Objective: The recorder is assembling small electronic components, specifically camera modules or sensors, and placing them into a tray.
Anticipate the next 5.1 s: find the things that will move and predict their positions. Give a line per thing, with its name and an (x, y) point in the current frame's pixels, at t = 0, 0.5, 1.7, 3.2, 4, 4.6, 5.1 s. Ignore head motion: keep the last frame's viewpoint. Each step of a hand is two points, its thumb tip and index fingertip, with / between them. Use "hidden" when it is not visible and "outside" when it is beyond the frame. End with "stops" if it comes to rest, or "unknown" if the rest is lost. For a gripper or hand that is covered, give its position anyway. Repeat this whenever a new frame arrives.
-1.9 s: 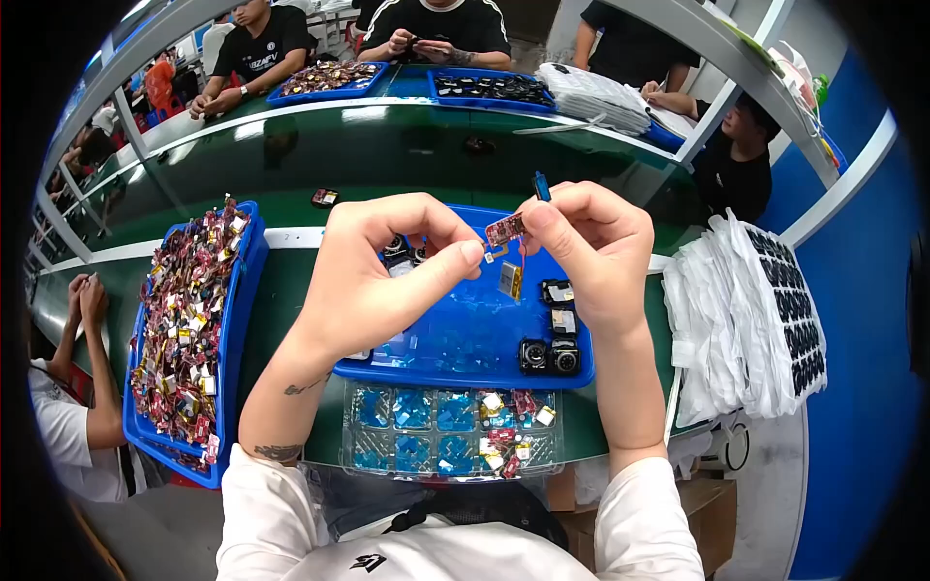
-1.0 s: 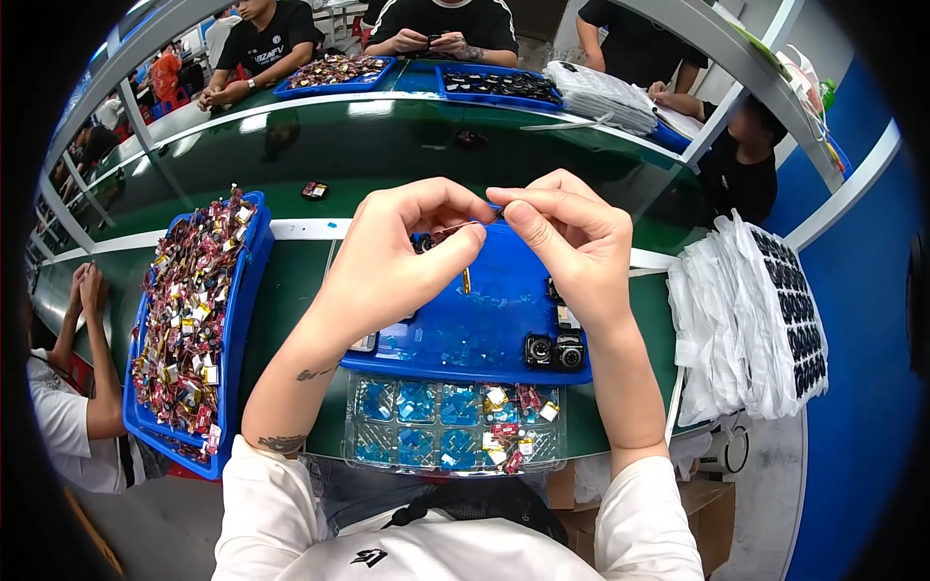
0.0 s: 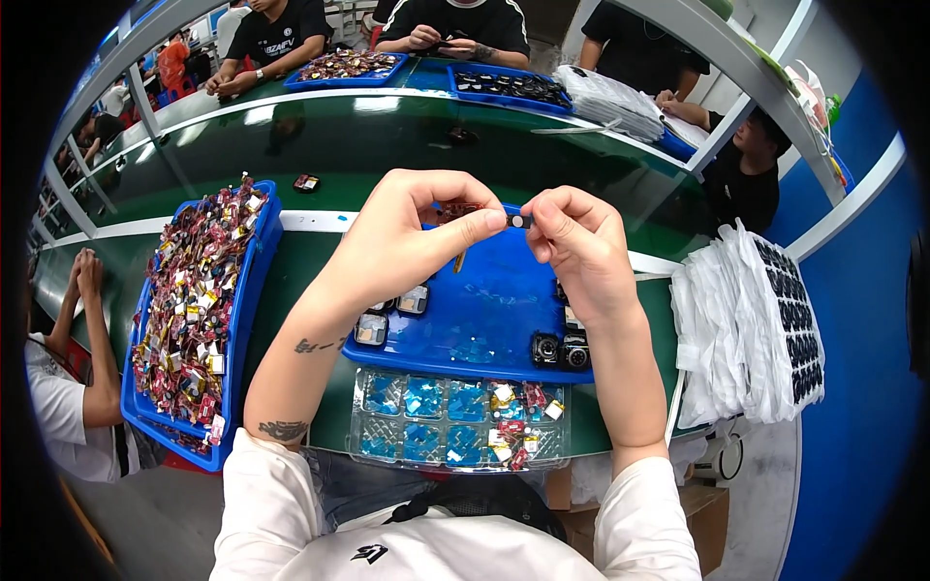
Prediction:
red circuit board with battery and speaker: (456, 212) (220, 185) (369, 189) (493, 188) (525, 202) (451, 151) (351, 172)
black square housing: hidden hidden (436, 245) (518, 195) (536, 205) (456, 153) (332, 177)
left hand: (500, 221)/(493, 226) (435, 156)/(437, 159) (469, 200)/(458, 203) (483, 202)/(479, 185) (497, 215)/(489, 196) (428, 150)/(412, 152) (437, 149)/(418, 159)
right hand: (541, 200)/(524, 211) (474, 289)/(486, 287) (481, 253)/(478, 236) (520, 199)/(524, 183) (518, 214)/(525, 193) (547, 200)/(542, 191) (483, 342)/(486, 331)

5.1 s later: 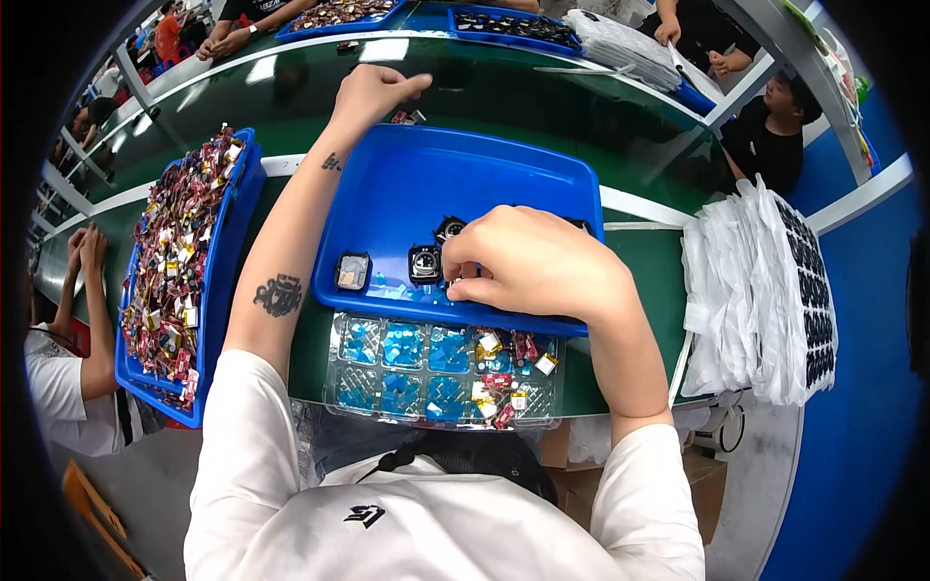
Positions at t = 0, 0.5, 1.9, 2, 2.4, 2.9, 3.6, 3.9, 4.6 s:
red circuit board with battery and speaker: (498, 382) hidden (458, 165) (457, 171) (463, 163) (455, 141) (419, 124) (410, 121) (387, 107)
left hand: (423, 84)/(405, 96) (448, 117)/(424, 139) (439, 170)/(434, 164) (439, 174)/(436, 173) (442, 156)/(439, 162) (456, 158)/(432, 144) (461, 135)/(451, 132) (452, 126)/(452, 124) (430, 117)/(426, 118)
right hand: (463, 287)/(468, 275) (509, 378)/(486, 364) (461, 172)/(464, 159) (464, 176)/(464, 167) (474, 151)/(475, 150) (474, 134)/(476, 127) (487, 106)/(499, 127) (499, 99)/(495, 129) (455, 124)/(461, 145)

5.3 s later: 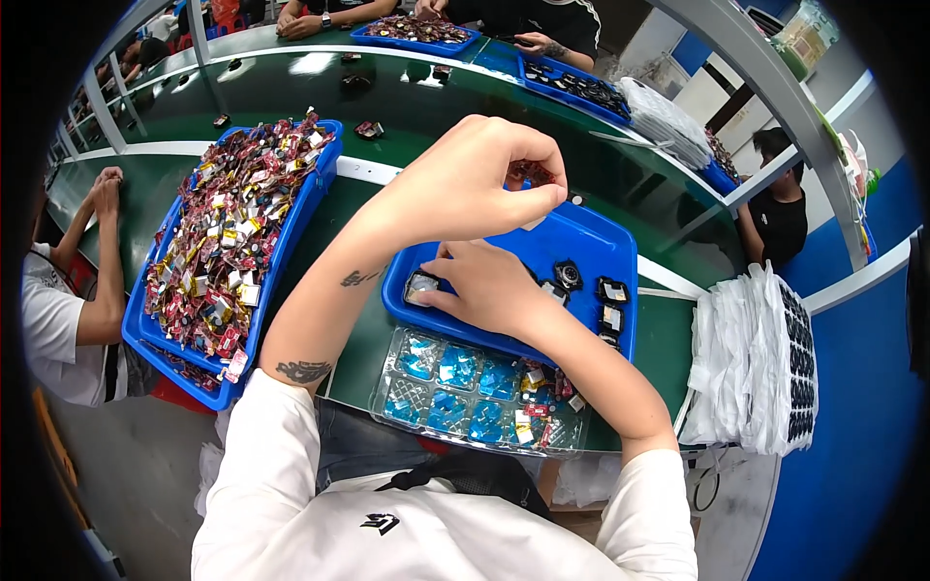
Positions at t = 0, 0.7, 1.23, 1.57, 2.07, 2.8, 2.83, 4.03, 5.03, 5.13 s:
red circuit board with battery and speaker: (529, 174) (516, 167) (523, 175) (522, 176) (539, 186) (584, 185) (584, 185) hidden (441, 140) (441, 140)
black square housing: (423, 288) (568, 196) (569, 199) (569, 201) (576, 207) (597, 194) (597, 194) hidden (457, 138) (457, 138)
red circuit board with battery and speaker: hidden hidden hidden hidden hidden hidden hidden hidden (604, 267) (595, 245)
left hand: (562, 196)/(552, 188) (550, 182)/(538, 183) (551, 178)/(540, 182) (551, 182)/(540, 185) (564, 192)/(560, 186) (574, 185)/(559, 181) (573, 186)/(558, 181) (507, 154)/(493, 152) (600, 292)/(603, 258) (592, 273)/(597, 238)
right hand: (434, 294)/(434, 265) (574, 194)/(580, 169) (562, 202)/(562, 172) (562, 203)/(562, 175) (581, 192)/(578, 180) (593, 193)/(603, 184) (594, 193)/(604, 184) (641, 178)/(630, 201) (640, 245)/(632, 229) (627, 263)/(624, 242)

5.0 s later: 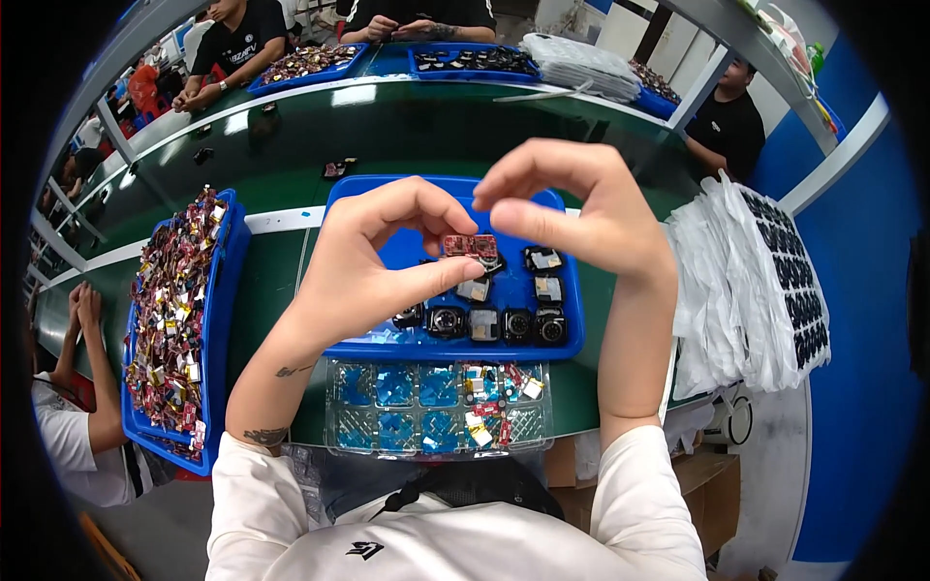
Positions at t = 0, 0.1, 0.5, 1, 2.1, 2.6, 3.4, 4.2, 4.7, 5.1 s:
red circuit board with battery and speaker: (469, 247) (446, 228) (450, 226) (446, 196) (415, 203) (401, 192) (381, 197) (364, 186) (363, 191) (369, 192)
black square housing: (434, 277) (434, 277) (434, 277) (434, 277) (434, 277) (434, 277) (434, 277) (434, 277) (434, 257) (420, 173)
left hand: (474, 276)/(465, 238) (458, 257)/(448, 218) (443, 254)/(428, 223) (424, 207)/(413, 201) (426, 214)/(428, 193) (422, 199)/(420, 198) (412, 192)/(407, 199) (407, 185)/(407, 189) (404, 189)/(401, 194) (402, 182)/(403, 191)
right hand: (495, 208)/(490, 191) (486, 235)/(481, 210) (471, 226)/(474, 212) (464, 202)/(471, 188) (459, 184)/(454, 170) (456, 175)/(451, 178) (441, 183)/(435, 186) (461, 229)/(463, 211) (451, 278)/(427, 232) (425, 209)/(426, 135)

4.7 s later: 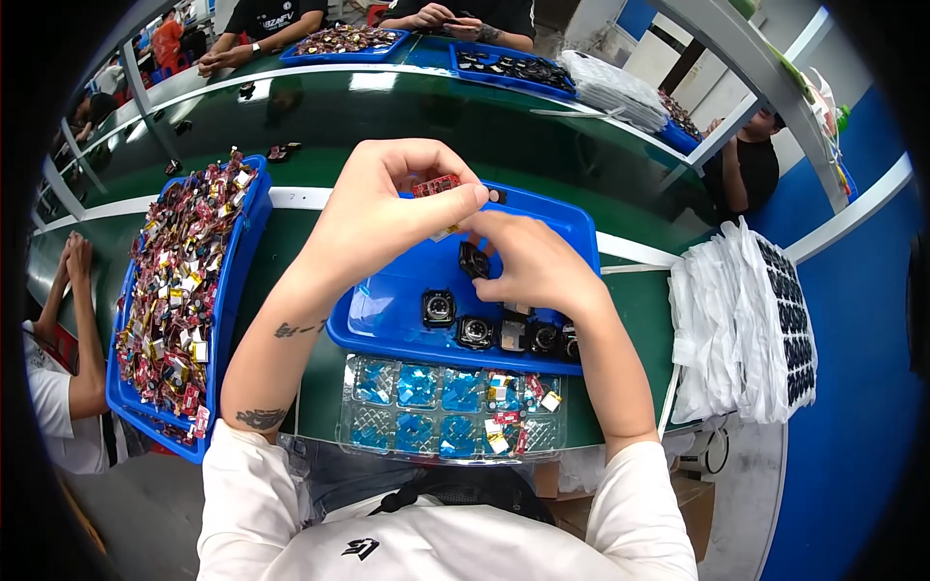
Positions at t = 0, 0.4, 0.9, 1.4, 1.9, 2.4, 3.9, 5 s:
red circuit board with battery and speaker: (436, 186) (438, 187) (433, 182) (450, 192) (500, 188) (508, 187) hidden (309, 135)
black square housing: (474, 261) (498, 180) (487, 191) (495, 196) (526, 190) (529, 186) hidden (340, 135)
red circuit board with battery and speaker: hidden hidden hidden hidden hidden hidden (515, 411) (533, 259)
left hand: (482, 193)/(474, 197) (476, 184)/(472, 193) (466, 179)/(462, 184) (477, 186)/(468, 182) (492, 204)/(486, 194) (498, 195)/(482, 189) (498, 417)/(501, 404) (503, 258)/(522, 233)
right hand: (487, 285)/(469, 235) (493, 216)/(505, 143) (483, 225)/(493, 159) (491, 203)/(500, 170) (531, 177)/(543, 165) (521, 194)/(538, 177) (560, 195)/(553, 186) (535, 270)/(530, 259)

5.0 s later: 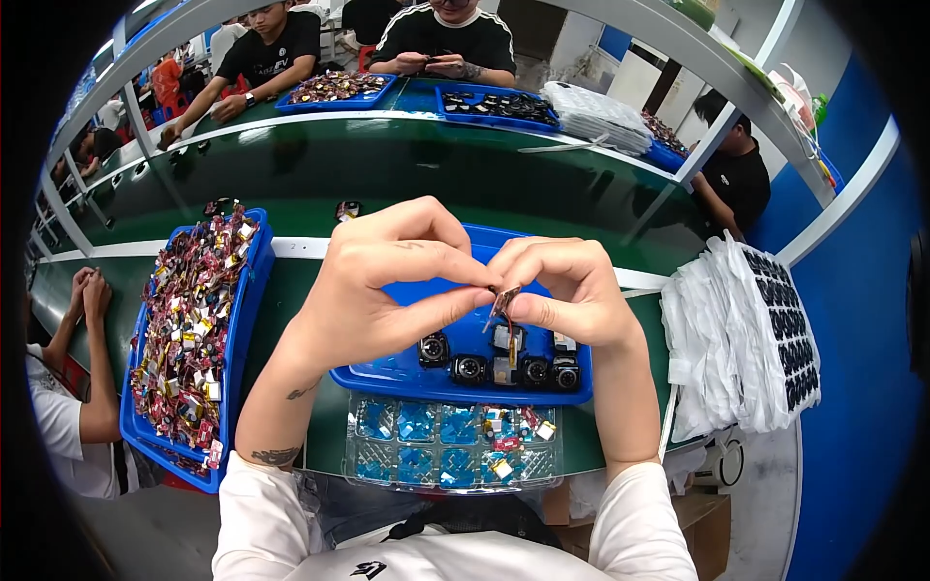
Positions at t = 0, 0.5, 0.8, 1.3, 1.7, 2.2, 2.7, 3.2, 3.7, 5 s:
red circuit board with battery and speaker: (504, 301) (470, 255) (445, 259) (441, 260) (419, 236) (413, 235) (427, 257) (428, 259) (465, 248) (407, 193)
black square housing: (433, 349) (433, 349) (433, 349) (433, 349) (433, 349) (430, 309) (468, 255) (466, 265) (485, 248) (412, 193)
left hand: (476, 302)/(490, 279) (460, 259)/(447, 251) (470, 267)/(462, 264) (474, 273)/(470, 269) (457, 243)/(451, 246) (451, 242)/(442, 246) (456, 255)/(448, 259) (447, 256)/(440, 259) (460, 251)/(457, 243) (409, 188)/(392, 190)
right hand: (507, 311)/(503, 301) (496, 273)/(491, 254) (497, 261)/(492, 241) (500, 258)/(501, 263) (491, 264)/(470, 224) (441, 324)/(425, 298) (469, 269)/(459, 231) (463, 265)/(452, 239) (491, 240)/(492, 226) (528, 224)/(530, 207)

